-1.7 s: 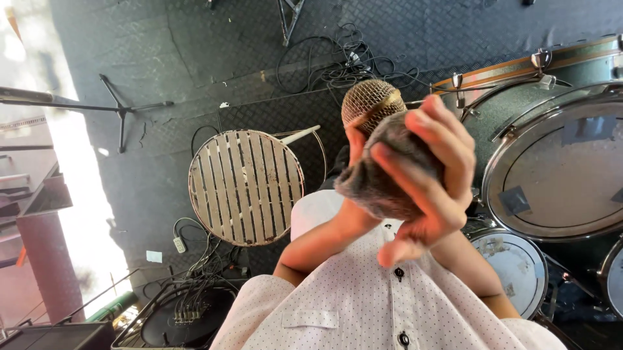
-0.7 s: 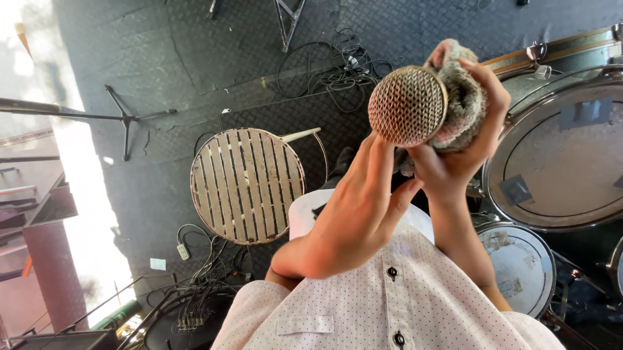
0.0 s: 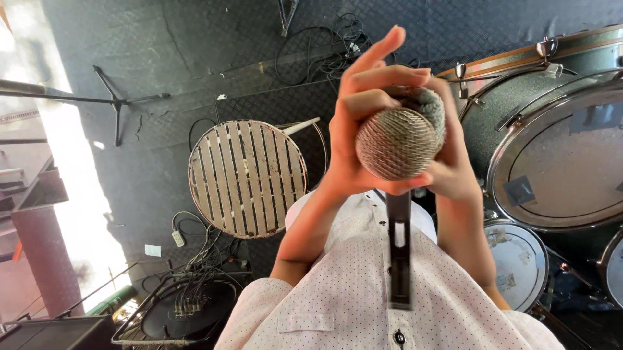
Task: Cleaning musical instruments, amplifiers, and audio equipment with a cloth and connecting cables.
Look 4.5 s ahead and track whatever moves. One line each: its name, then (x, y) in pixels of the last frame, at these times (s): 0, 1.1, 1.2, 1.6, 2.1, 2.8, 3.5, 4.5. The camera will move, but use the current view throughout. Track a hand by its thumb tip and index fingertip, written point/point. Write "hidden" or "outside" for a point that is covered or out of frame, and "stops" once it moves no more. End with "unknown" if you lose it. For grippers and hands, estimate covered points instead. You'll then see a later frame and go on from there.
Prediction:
microphone with black drum clamp: (397, 160) (346, 102) (354, 101) (337, 93) (310, 96) (280, 55) (296, 6) outside
gray cleaning cloth: (428, 107) (385, 146) (386, 143) (385, 140) (346, 104) (304, 61) (347, 18) outside
left hand: (432, 184)/(394, 102) (378, 101)/(331, 67) (386, 99)/(344, 71) (365, 84)/(322, 63) (340, 96)/(300, 73) (263, 59)/(295, 51) (283, 31)/(256, 20) outside
right hand: (402, 172)/(403, 99) (375, 160)/(367, 128) (375, 149)/(378, 111) (387, 156)/(371, 117) (332, 114)/(341, 75) (298, 85)/(294, 59) (305, 58)/(339, 3) outside

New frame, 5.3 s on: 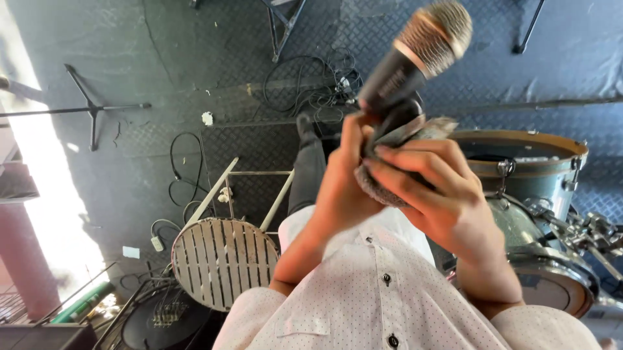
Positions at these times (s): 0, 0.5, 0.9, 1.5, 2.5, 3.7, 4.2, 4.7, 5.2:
microphone with black drum clamp: (404, 73) (357, 5) outside (513, 57) (585, 46) outside outside outside outside
gray cleaning cloth: (394, 160) (385, 90) (393, 75) (476, 133) (573, 68) outside outside outside outside
left hand: (411, 175)/(377, 117) (347, 129)/(320, 40) (356, 92)/(343, 15) (466, 100)/(466, 71) (557, 56)/(553, 74) outside outside outside outside
right hand: (393, 170)/(382, 155) (371, 97)/(367, 78) (393, 61)/(392, 35) (500, 107)/(514, 96) (552, 42)/(587, 49) outside outside outside outside

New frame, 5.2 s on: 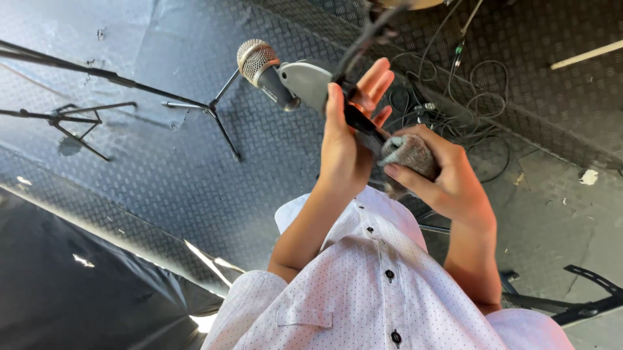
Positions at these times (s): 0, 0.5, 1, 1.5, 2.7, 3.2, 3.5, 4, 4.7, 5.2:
microphone with black drum clamp: (287, 84) (306, 75) (252, 61) (327, 66) (277, 46) (283, 68) (285, 77) (428, 53) (600, 66) (562, 60)
gray cleaning cloth: (407, 158) (370, 109) (423, 129) (382, 107) (388, 85) (387, 107) (427, 102) (589, 95) outside outside
black microphone cable: (380, 144) (344, 100) (350, 101) (323, 99) (349, 61) (343, 106) (379, 103) (546, 95) (618, 108) outside
left hand: (329, 84)/(364, 107) (330, 89)/(356, 110) (286, 61)/(300, 81) (263, 49)/(288, 97) (349, 54)/(340, 63) (326, 69)/(289, 60) (368, 74)/(363, 69) (527, 78)/(494, 102) outside outside
right hand: (391, 166)/(395, 142) (355, 111)/(363, 97) (407, 140)/(412, 117) (370, 127)/(375, 94) (361, 94)/(374, 65) (372, 136)/(382, 101) (405, 120)/(432, 84) (559, 101)/(603, 81) outside outside

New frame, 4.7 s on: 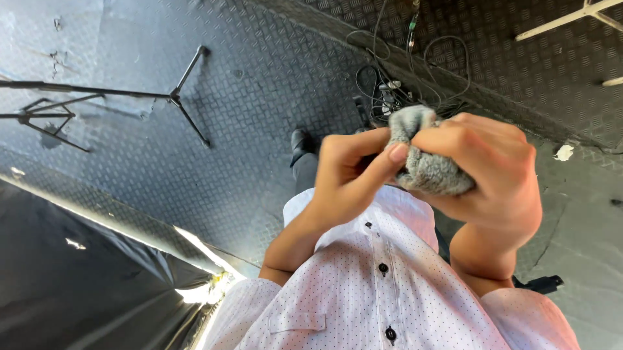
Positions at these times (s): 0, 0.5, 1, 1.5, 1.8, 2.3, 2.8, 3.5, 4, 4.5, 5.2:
microphone with black drum clamp: (362, 115) (327, 109) (395, 105) (443, 103) (415, 109) (353, 101) (368, 93) (239, 67) (161, 51) (254, 44) hidden
gray cleaning cloth: (426, 157) (469, 139) (440, 129) (508, 159) (524, 149) (484, 167) (514, 93) (339, 47) outside outside outside
black microphone cable: (380, 157) (429, 146) (430, 148) (465, 170) (480, 169) (446, 161) (418, 110) (283, 60) (207, 11) outside outside
left hand: (405, 145)/(408, 161) (432, 151)/(419, 155) (422, 143)/(385, 170) (467, 155)/(460, 168) (467, 165)/(465, 170) (437, 163)/(433, 154) (366, 106)/(360, 121) (278, 77)/(290, 66) (234, 6)/(242, 5) (235, 10)/(238, 38) (268, 16)/(267, 19)
right hand: (399, 178)/(422, 143) (448, 152)/(477, 131) (430, 151)/(441, 122) (466, 173)/(503, 148) (489, 158)/(518, 140) (447, 175)/(458, 160) (485, 115)/(512, 83) (321, 72)/(331, 55) (197, 19)/outside outside outside

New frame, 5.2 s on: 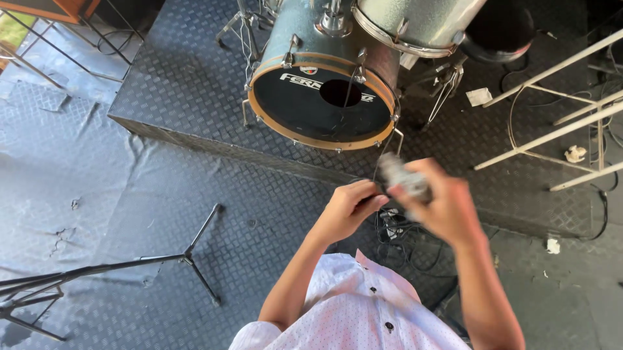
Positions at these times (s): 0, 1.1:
gray cleaning cloth: (404, 179) (458, 192)
black microphone cable: (382, 190) (428, 202)
left hand: (385, 201)/(377, 201) (416, 218)/(422, 200)
right hand: (395, 185)/(405, 175) (454, 178)/(459, 180)

